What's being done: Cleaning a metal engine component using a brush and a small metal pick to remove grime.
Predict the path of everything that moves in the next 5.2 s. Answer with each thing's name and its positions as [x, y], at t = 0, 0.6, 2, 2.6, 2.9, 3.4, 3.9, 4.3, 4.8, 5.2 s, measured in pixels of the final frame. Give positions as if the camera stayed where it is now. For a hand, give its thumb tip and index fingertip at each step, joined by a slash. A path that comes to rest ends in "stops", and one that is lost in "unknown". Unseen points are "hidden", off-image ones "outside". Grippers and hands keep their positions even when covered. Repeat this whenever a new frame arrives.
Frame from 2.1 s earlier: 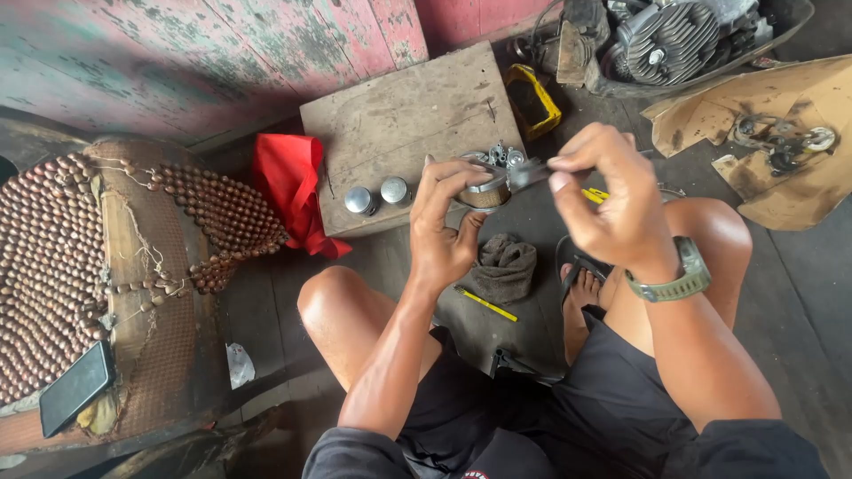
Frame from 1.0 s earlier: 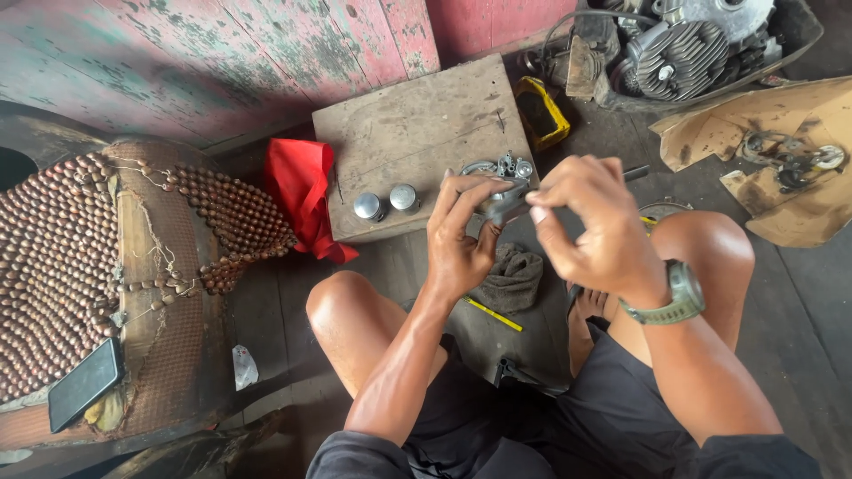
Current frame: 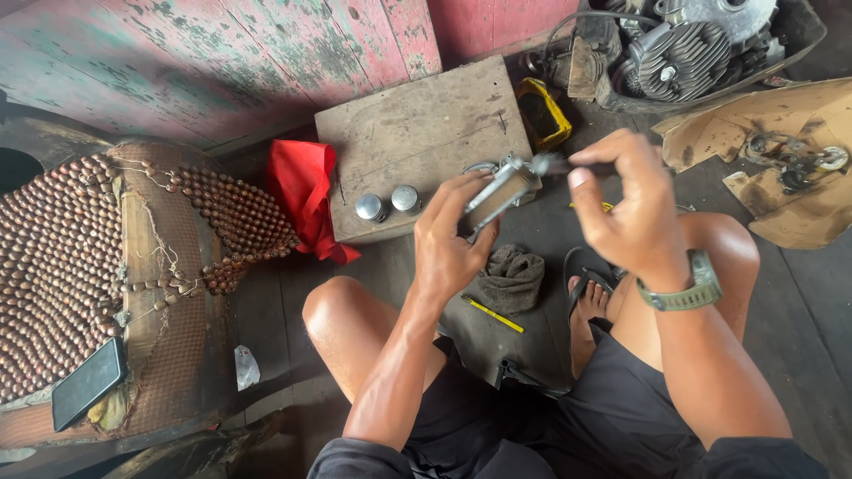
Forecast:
black-handled wire brush: [590, 166] [584, 167] [561, 184] [569, 186] [581, 179] [558, 188] [581, 177] [551, 198] [571, 184] [593, 170]
left hand: [502, 210]/[493, 177] [498, 224]/[497, 187] [510, 221]/[495, 199] [510, 223]/[497, 204] [508, 224]/[494, 204] [508, 220]/[493, 202] [507, 219]/[493, 202] [507, 222]/[496, 200] [508, 223]/[497, 202] [512, 221]/[501, 196]
right hand: [578, 168]/[575, 162] [568, 173]/[561, 170] [542, 200]/[537, 200] [549, 197]/[550, 201] [558, 189]/[561, 195] [537, 202]/[539, 208] [556, 186]/[560, 190] [529, 204]/[535, 213] [548, 194]/[554, 200] [573, 178]/[574, 181]

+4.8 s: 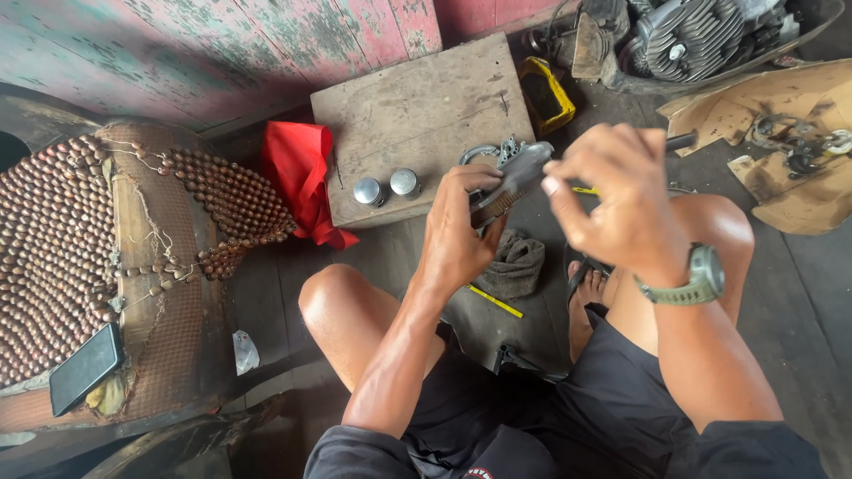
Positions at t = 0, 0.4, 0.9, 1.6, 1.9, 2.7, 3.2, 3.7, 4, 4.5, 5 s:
oval metal air filter: [506, 188] [505, 186] [507, 187] [505, 186] [505, 185] [496, 173] [494, 172] [494, 173] [496, 170] [501, 175] [502, 176]
black-handled wire brush: [575, 164] [599, 149] [554, 178] [571, 167] [552, 179] [612, 147] [575, 163] [565, 171] [558, 181] [584, 168] [556, 189]
left hand: [509, 205]/[498, 183] [513, 202]/[502, 177] [517, 199]/[505, 180] [512, 197]/[503, 178] [511, 194]/[506, 175] [503, 200]/[476, 169] [501, 201]/[462, 185] [504, 194]/[480, 147] [498, 200]/[481, 154] [470, 182]/[480, 159] [467, 181]/[479, 160]
right hand: [551, 175]/[557, 180] [578, 157]/[578, 161] [541, 188]/[539, 193] [549, 183]/[547, 188] [538, 190]/[538, 194] [595, 158]/[598, 148] [557, 174]/[560, 164] [545, 175]/[546, 173] [538, 184]/[537, 183] [564, 169]/[564, 168] [536, 192]/[537, 191]

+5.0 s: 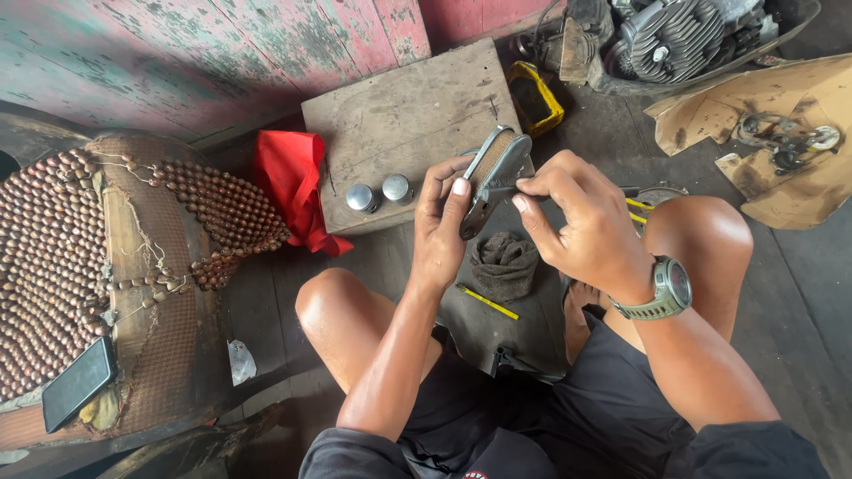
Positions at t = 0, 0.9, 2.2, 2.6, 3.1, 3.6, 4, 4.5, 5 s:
black-handled wire brush: [543, 192] [557, 176] [559, 172] [574, 162] [558, 178] [538, 198] [558, 179] [583, 166] [530, 211]
left hand: [456, 185]/[468, 164] [468, 189]/[473, 166] [471, 192]/[469, 165] [461, 188]/[465, 162] [452, 185]/[460, 164] [450, 182]/[460, 162] [454, 182]/[464, 163] [444, 176]/[458, 155] [435, 174]/[450, 150]
right hand: [524, 194]/[524, 193] [535, 180]/[537, 173] [538, 177]/[538, 168] [555, 161]/[558, 153] [537, 173]/[540, 175] [517, 198]/[525, 203] [536, 176]/[542, 178] [564, 160]/[566, 155] [507, 215]/[511, 220]

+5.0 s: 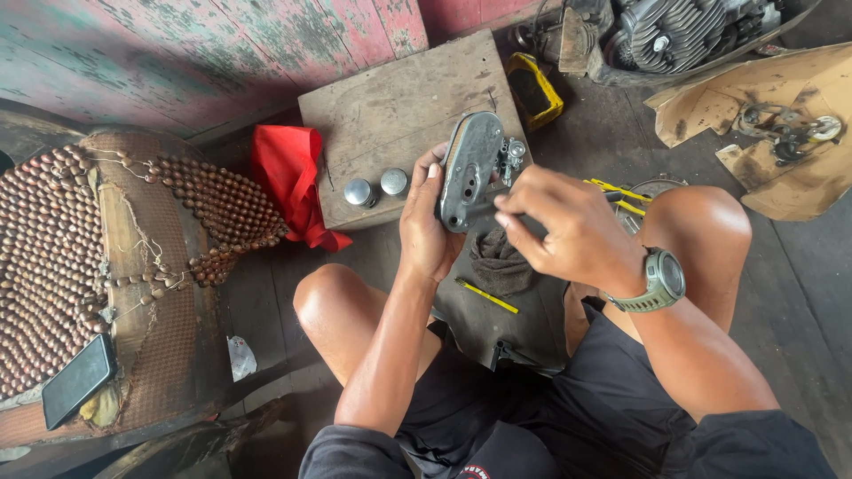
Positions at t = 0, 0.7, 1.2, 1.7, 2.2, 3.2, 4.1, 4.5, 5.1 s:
oval metal air filter: [471, 172] [471, 172] [472, 171] [469, 167] [484, 171] [524, 209] [517, 215] [515, 209] [504, 216]
black-handled wire brush: [526, 204] [525, 202] [536, 179] [545, 177] [570, 150] [571, 152] [570, 171] [567, 170] [540, 163]
left hand: [431, 168]/[445, 143] [429, 167]/[448, 147] [427, 170]/[445, 148] [450, 172]/[446, 138] [480, 184]/[474, 145] [512, 196]/[527, 177] [532, 213]/[521, 189] [547, 223]/[521, 185] [494, 195]/[490, 168]
right hand: [503, 208]/[507, 213] [504, 204]/[515, 215] [518, 180]/[521, 184] [528, 177]/[524, 169] [557, 149]/[555, 127] [534, 159]/[541, 159] [532, 165]/[537, 177] [530, 161]/[536, 175] [505, 200]/[503, 157]

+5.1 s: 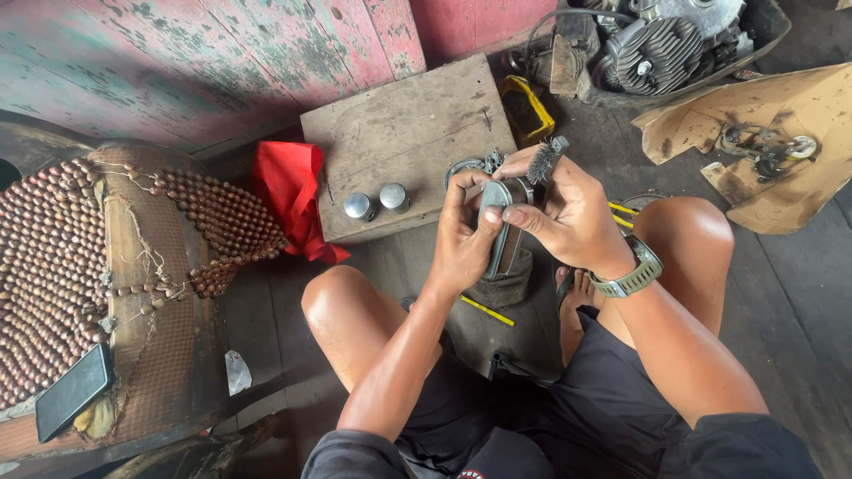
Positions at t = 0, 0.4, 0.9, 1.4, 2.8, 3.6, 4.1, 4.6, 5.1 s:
oval metal air filter: [505, 226] [499, 226] [456, 185] [445, 147] [528, 102] [490, 141] [491, 153] [496, 156] [492, 161]
black-handled wire brush: [539, 176] [533, 173] [504, 191] [490, 156] [563, 137] [528, 176] [551, 166] [568, 152] [553, 162]
left hand: [495, 206]/[491, 180] [473, 196]/[493, 159] [400, 148]/[431, 119] [397, 102]/[427, 82] [512, 153]/[498, 98] [460, 139]/[470, 111] [468, 145]/[486, 117] [471, 145]/[488, 123] [480, 158]/[495, 128]
right hand: [506, 210]/[504, 169] [504, 204]/[511, 159] [483, 231]/[493, 194] [473, 177]/[479, 163] [549, 131]/[538, 151] [514, 187]/[520, 184] [539, 165]/[538, 160] [554, 152]/[554, 151] [535, 171]/[541, 170]

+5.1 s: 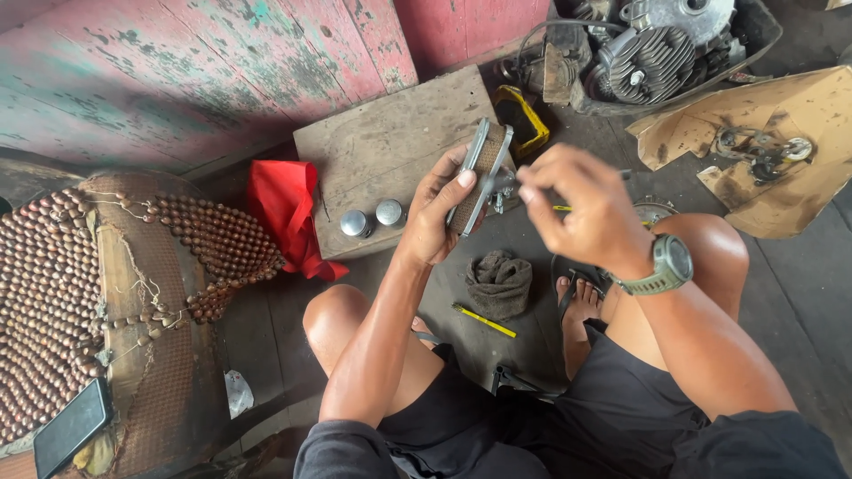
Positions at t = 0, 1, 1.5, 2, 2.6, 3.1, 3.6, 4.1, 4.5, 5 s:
oval metal air filter: [479, 177] [484, 177] [485, 185] [482, 184] [480, 185] [462, 174] [470, 187] [472, 182] [477, 184] [471, 179]
black-handled wire brush: [539, 177] [530, 178] [535, 177] [522, 188] stops
left hand: [466, 175]/[481, 144] [455, 160]/[482, 141] [460, 172]/[489, 140] [447, 162]/[482, 134] [444, 163]/[480, 136] [425, 156]/[459, 126] [437, 168]/[468, 138] [441, 170]/[472, 135] [452, 175]/[475, 138] [446, 169]/[469, 130]
right hand: [522, 187]/[528, 185] [514, 182]/[521, 179] [521, 175]/[524, 172] [507, 186]/[510, 182] [504, 189]/[509, 186] [501, 192]/[507, 188] [501, 191]/[506, 185] [508, 189]/[513, 184] stops

